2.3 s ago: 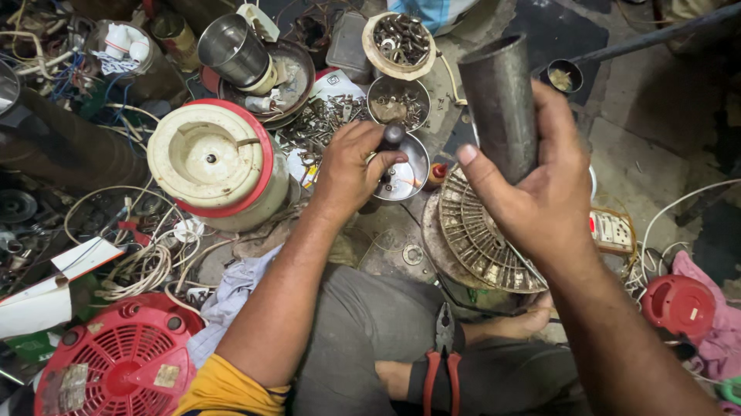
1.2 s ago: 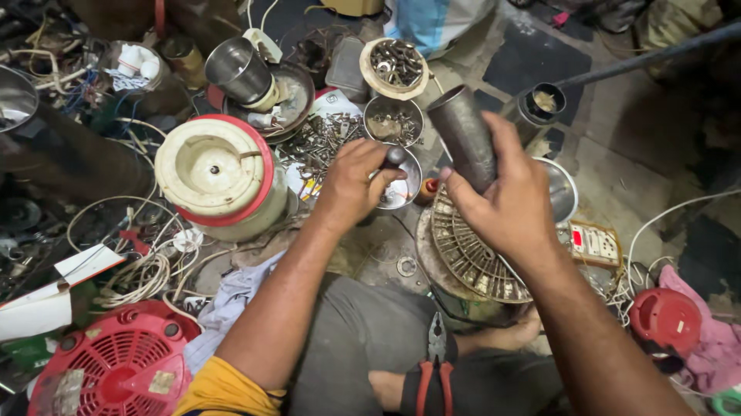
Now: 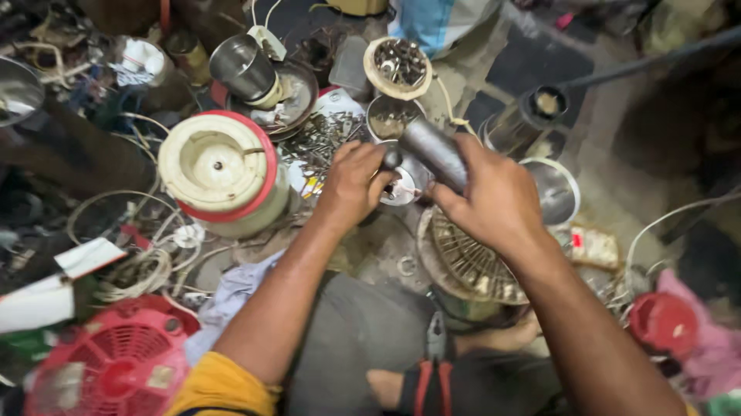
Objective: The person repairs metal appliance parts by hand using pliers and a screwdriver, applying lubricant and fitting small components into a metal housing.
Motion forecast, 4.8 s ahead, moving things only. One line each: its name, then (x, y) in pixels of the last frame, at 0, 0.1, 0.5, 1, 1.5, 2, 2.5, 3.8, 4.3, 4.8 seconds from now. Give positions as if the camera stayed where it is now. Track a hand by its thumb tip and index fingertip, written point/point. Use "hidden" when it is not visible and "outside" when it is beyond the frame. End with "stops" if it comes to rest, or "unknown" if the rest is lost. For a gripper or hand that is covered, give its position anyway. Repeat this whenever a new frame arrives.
short dark metal pipe: (438, 155) (482, 122) (461, 170) (428, 203) (436, 213) (465, 218) (463, 213) (407, 274) (405, 279) (409, 279)
dark steel punch rod: (390, 163) (391, 161) (391, 163) (309, 159) (363, 187) (378, 208) (336, 220) (362, 178) (341, 191) (332, 193)
small steel mixer jar: (401, 180) (401, 180) (401, 180) (401, 180) (401, 180) (386, 178) (371, 174) (395, 205) (401, 205) (396, 202)
left hand: (392, 175)/(391, 150) (390, 175)/(390, 154) (399, 177)/(392, 159) (326, 148)/(329, 157) (377, 191)/(376, 171) (366, 211)/(379, 205) (326, 162)/(336, 176) (376, 179)/(373, 172) (389, 191)/(388, 193) (386, 197)/(391, 191)
right hand: (429, 185)/(449, 134) (460, 156)/(503, 101) (430, 193)/(448, 153) (406, 216)/(422, 191) (408, 228)/(419, 205) (426, 220)/(447, 199) (433, 223)/(452, 197) (402, 291)/(408, 253) (403, 286)/(403, 260) (431, 182)/(442, 154)

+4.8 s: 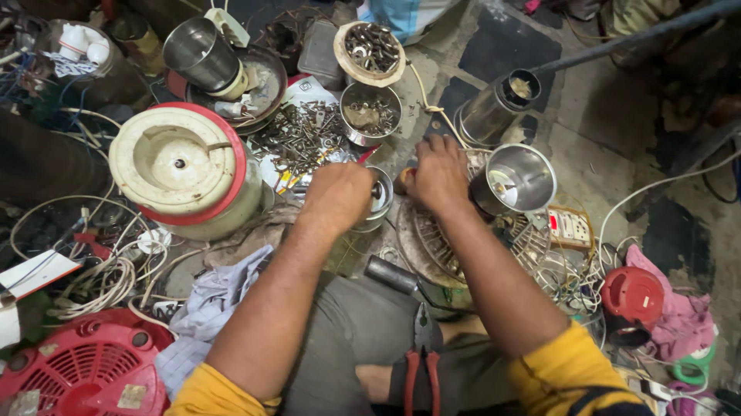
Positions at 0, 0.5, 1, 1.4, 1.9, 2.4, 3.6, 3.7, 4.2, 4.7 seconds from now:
dark steel punch rod: (304, 191) (312, 143) (319, 153) (332, 167) stops
oil bottle with red nozzle: (404, 181) (405, 168) (544, 117) (424, 203) (414, 192) stops
left hand: (363, 193)/(367, 186) (320, 148)/(320, 133) (333, 155)/(331, 146) (353, 171)/(352, 167) stops
right hand: (408, 175)/(419, 145) (406, 161)/(424, 154) (519, 111)/(541, 83) (422, 229)/(426, 186) (425, 209)/(414, 174) stops

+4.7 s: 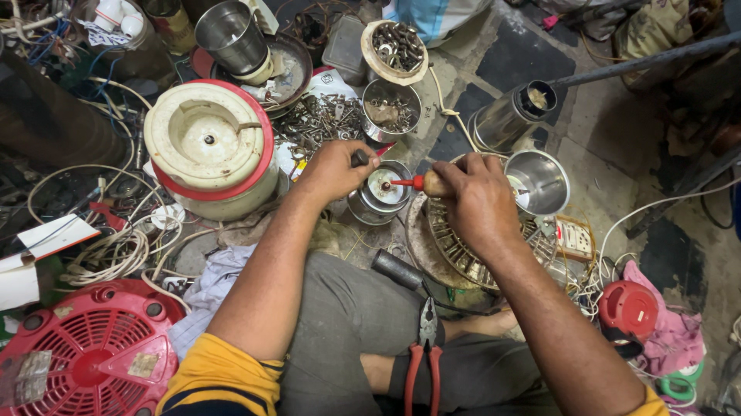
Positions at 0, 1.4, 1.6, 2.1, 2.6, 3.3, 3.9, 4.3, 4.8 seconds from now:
dark steel punch rod: (359, 158) (342, 139) (339, 115) (375, 135) (404, 147) (408, 157) (391, 142) (395, 141) (404, 150)
oil bottle with red nozzle: (437, 184) (430, 138) (418, 142) (425, 151) stops
red-handled pliers: (426, 348) (426, 348) (426, 348) (426, 348) (416, 346) (471, 258) (421, 167) (418, 157) (434, 155)
left hand: (376, 165)/(373, 160) (336, 118)/(325, 107) (358, 123)/(349, 106) (390, 143)/(382, 118) (415, 157)/(412, 132) (422, 176)/(409, 157) (405, 156)/(391, 138) (408, 156)/(399, 136) (406, 170)/(401, 145)
right hand: (448, 200)/(437, 165) (419, 153)/(432, 132) (413, 155)/(419, 140) (432, 137)/(441, 106) (400, 382)/(442, 314) (465, 307)/(474, 258) (401, 186)/(415, 170) (397, 178)/(413, 158) (412, 175)/(424, 165)

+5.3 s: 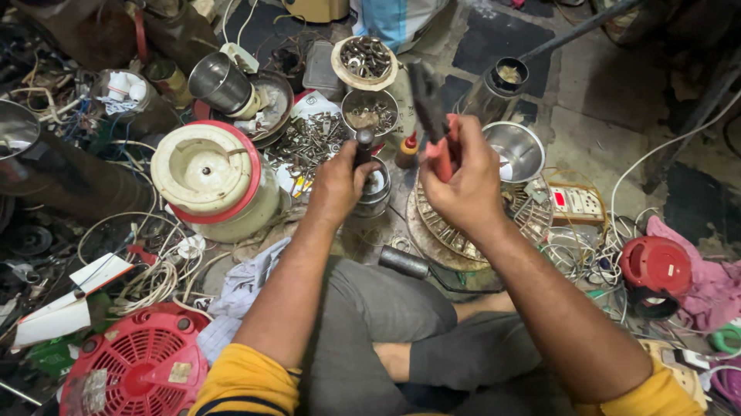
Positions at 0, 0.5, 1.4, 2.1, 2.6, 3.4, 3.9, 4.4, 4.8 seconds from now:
dark steel punch rod: (364, 149) (364, 145) (352, 146) (370, 148) (368, 147) (347, 139) (365, 148) (285, 130) (327, 150)
red-handled pliers: (438, 141) (439, 138) (412, 138) (443, 122) (480, 102) (438, 131) (452, 114) (447, 273) (430, 357)
left hand: (375, 163)/(360, 147) (376, 163)/(362, 143) (368, 162)/(355, 146) (380, 164)/(370, 144) (379, 165)/(363, 144) (363, 155)/(346, 137) (376, 164)/(362, 144) (304, 135)/(297, 136) (349, 164)/(333, 161)
right hand: (423, 149)/(442, 120) (426, 161)/(443, 136) (429, 170)/(437, 138) (439, 152)/(453, 110) (454, 114)/(485, 98) (441, 161)/(453, 126) (443, 127)/(456, 109) (442, 289)/(442, 265) (419, 328)/(421, 303)

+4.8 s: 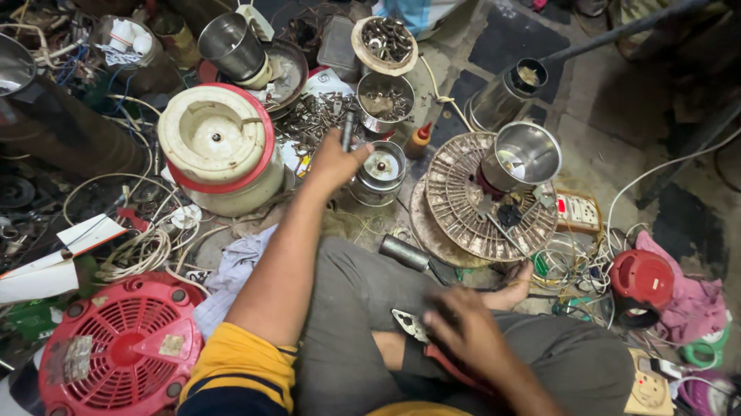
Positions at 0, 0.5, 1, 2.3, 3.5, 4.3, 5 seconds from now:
dark steel punch rod: (347, 132) (358, 136) (357, 136) (336, 169) (326, 119) (320, 112) (364, 115)
small steel mixer jar: (380, 173) (370, 178) (371, 178) (373, 131) (429, 115) (387, 151) (392, 147)
left hand: (369, 148)/(351, 143) (365, 149)/(356, 146) (366, 148)/(355, 148) (343, 131)/(348, 136) (344, 115)/(343, 134) (329, 114)/(333, 130) (380, 124)/(365, 113)
right hand: (427, 318)/(431, 294) (382, 169)/(377, 162) (385, 170)/(381, 163) (407, 188)/(445, 120) (412, 155)/(445, 121) (382, 187)/(404, 145) (412, 206)/(431, 164)

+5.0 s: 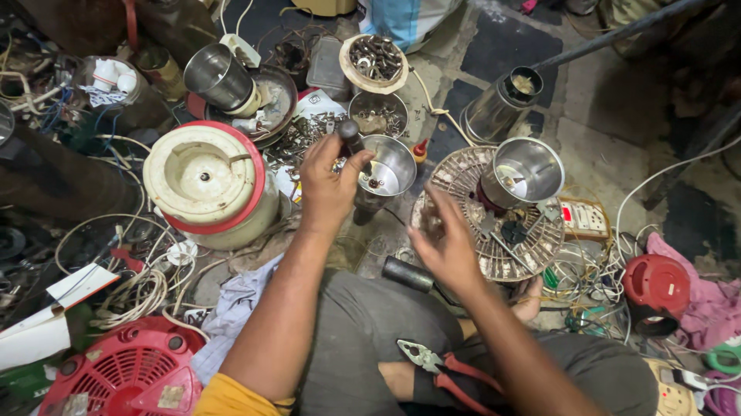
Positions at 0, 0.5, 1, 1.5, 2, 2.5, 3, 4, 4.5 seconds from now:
dark steel punch rod: (353, 143) (386, 139) (387, 139) (387, 145) (368, 139) (369, 140) (375, 143) (364, 187) (353, 186)
small steel mixer jar: (382, 171) (382, 171) (382, 171) (382, 171) (382, 171) (382, 171) (382, 171) (382, 171) (356, 164)
red-handled pliers: (443, 369) (439, 370) (498, 240) (472, 121) (467, 145) (465, 180) (514, 113) (448, 364) (458, 369)
left hand: (371, 152)/(354, 141) (396, 157)/(385, 129) (398, 158)/(386, 133) (394, 165)/(387, 139) (380, 155)/(368, 140) (382, 155)/(367, 141) (383, 159)/(371, 137) (388, 198)/(365, 178) (353, 191)/(353, 177)
right hand: (411, 232)/(427, 187) (447, 391)/(447, 343) (485, 271)/(497, 228) (464, 151)/(459, 110) (468, 186)/(479, 146) (458, 216)/(469, 175) (450, 138)/(474, 91) (449, 387)/(456, 341) (462, 366)/(471, 330)

